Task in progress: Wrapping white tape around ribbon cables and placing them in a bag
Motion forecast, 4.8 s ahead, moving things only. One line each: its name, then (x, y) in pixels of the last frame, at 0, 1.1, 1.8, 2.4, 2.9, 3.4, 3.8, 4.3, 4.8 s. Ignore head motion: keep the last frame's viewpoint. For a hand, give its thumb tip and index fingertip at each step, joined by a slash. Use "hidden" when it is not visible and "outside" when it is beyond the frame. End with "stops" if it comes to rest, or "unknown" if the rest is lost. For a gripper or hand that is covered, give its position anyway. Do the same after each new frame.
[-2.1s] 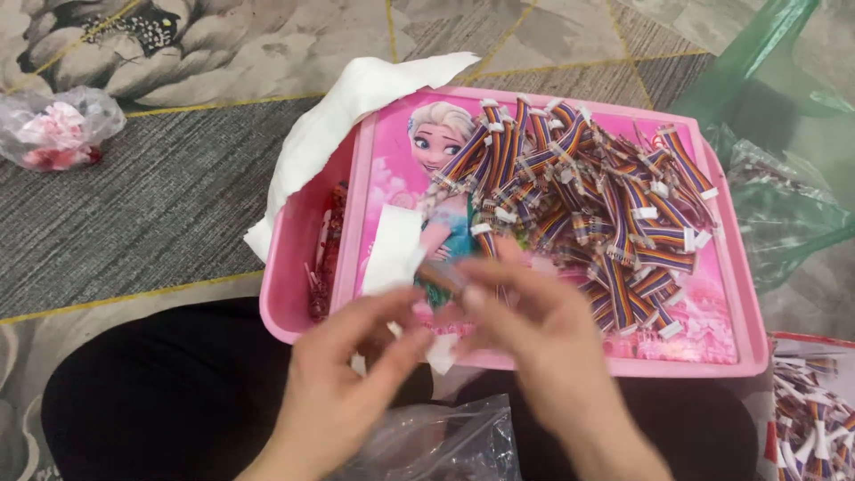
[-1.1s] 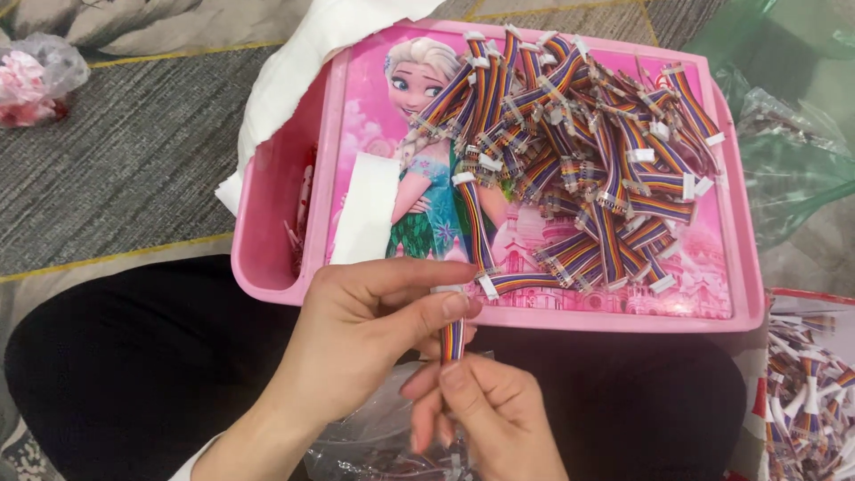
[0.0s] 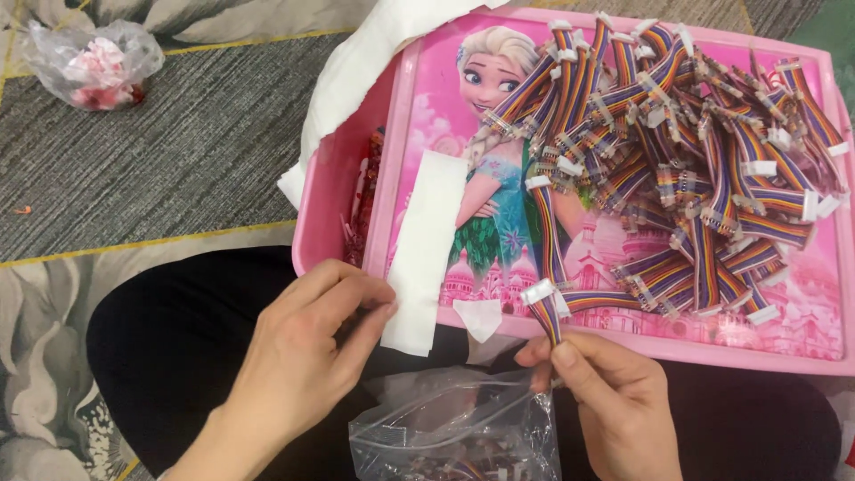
rainbow ribbon cable: (552, 334) (541, 326) (546, 322) (525, 371) (503, 368) (497, 361) (511, 401) (518, 444) (521, 460)
piece of white tape: hidden hidden (451, 417) (469, 411) (495, 394) (494, 379) (507, 379) (513, 424) (516, 461)
left hand: (385, 317)/(386, 304) (400, 343)/(396, 335) (421, 459)/(417, 445) (479, 441)/(444, 265) (505, 399)/(485, 419) (511, 397)/(498, 409) (466, 376)/(488, 426) (488, 467)/(497, 456) outside
right hand: (565, 356)/(537, 347) (553, 347)/(529, 335) (557, 342)/(537, 336) (542, 396)/(511, 405) (516, 406)/(495, 376) (513, 412)/(514, 370) (533, 438)/(548, 425) (519, 462)/(535, 462) (540, 474)/(532, 454)

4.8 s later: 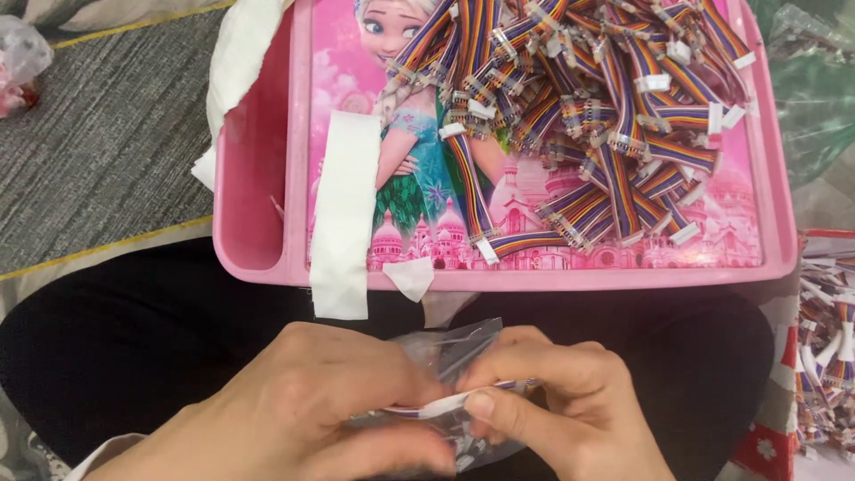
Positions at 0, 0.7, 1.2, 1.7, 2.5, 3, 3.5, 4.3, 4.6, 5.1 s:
rainbow ribbon cable: (452, 402) (439, 385) (441, 359) (414, 185) (402, 183) stops
rainbow ribbon cable: (468, 182) (468, 182) (468, 182) (462, 161) (407, 307) (416, 318) (410, 373) (493, 268) (491, 269) (486, 271)
piece of white tape: (446, 404) (437, 385) (441, 359) (414, 185) (402, 183) stops
left hand: (442, 462)/(424, 423) (418, 387)/(417, 382) (406, 351)/(426, 315) (406, 135)/(425, 95) (401, 266)/(425, 246) (407, 281)/(431, 238) (389, 393)/(398, 368) (319, 274)/(315, 270) (317, 268)/(309, 259) (316, 274)/(304, 262)
right hand: (474, 413)/(464, 395) (453, 407)/(452, 383) (460, 391)/(453, 370) (463, 184)/(484, 176) (417, 345)/(399, 342) (428, 353)/(402, 352) (440, 394)/(428, 418) (504, 292)/(483, 282) (501, 292)/(480, 277) (497, 294)/(477, 280)

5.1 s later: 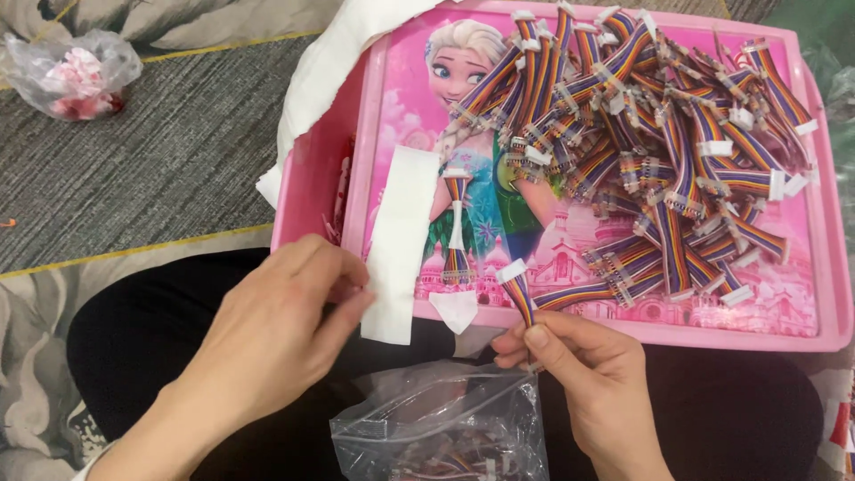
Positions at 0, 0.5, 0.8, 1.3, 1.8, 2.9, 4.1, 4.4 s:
rainbow ribbon cable: (528, 314) (531, 305) (517, 319) (517, 359) (482, 360) (487, 422) (496, 414) (497, 413)
piece of white tape: hidden hidden (439, 420) (452, 383) (469, 378) (484, 391) (487, 410) (485, 412)
left hand: (365, 304)/(354, 291) (387, 379)/(403, 351) (410, 456)/(381, 433) (424, 399)/(434, 394) (476, 386)/(453, 390) (473, 442)/(488, 423) (473, 423)/(481, 405) (477, 420)/(482, 395)
right hand: (537, 339)/(517, 322) (541, 329)/(529, 310) (529, 351)/(507, 340) (527, 376)/(495, 373) (494, 397)/(482, 359) (497, 448)/(504, 431) (493, 450)/(498, 418) (514, 441)/(503, 415)

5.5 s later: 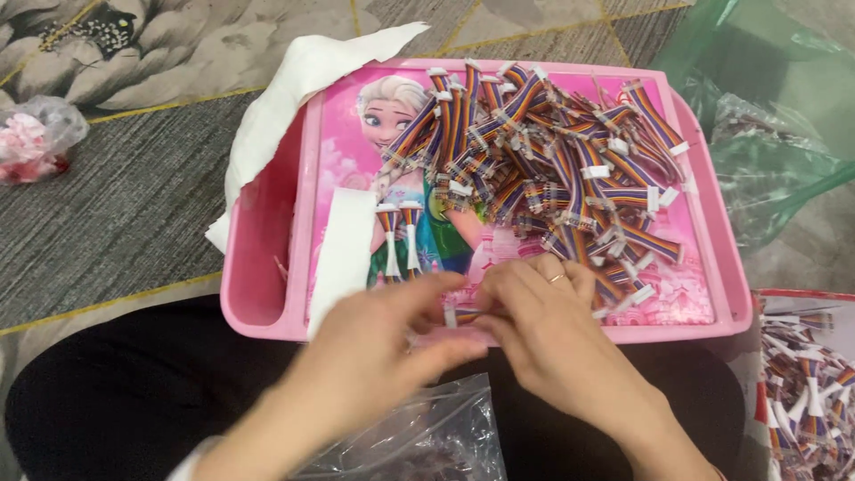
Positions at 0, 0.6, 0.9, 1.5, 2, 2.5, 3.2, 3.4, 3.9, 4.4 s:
rainbow ribbon cable: (478, 317) (452, 310) (425, 353) (421, 416) (483, 320) (474, 315) (474, 314) (471, 314) (454, 381) (416, 380)
piece of white tape: hidden hidden hidden hidden hidden hidden hidden outside (390, 412) (399, 402)
left hand: (476, 353)/(458, 289) (428, 288)/(437, 254) (410, 332)/(433, 295) (404, 431)/(414, 419) (299, 329)/(298, 319) (312, 314)/(303, 309) (340, 393)/(336, 386) outside (375, 435)/(390, 393) (406, 403)/(388, 419)
right hand: (488, 327)/(486, 308) (469, 342)/(449, 300) (431, 384)/(401, 402) (429, 440)/outside (484, 343)/(465, 337) (475, 335)/(459, 328) (473, 332)/(458, 327) (472, 334)/(457, 329) (456, 402)/(432, 413) (424, 414)/(401, 387)

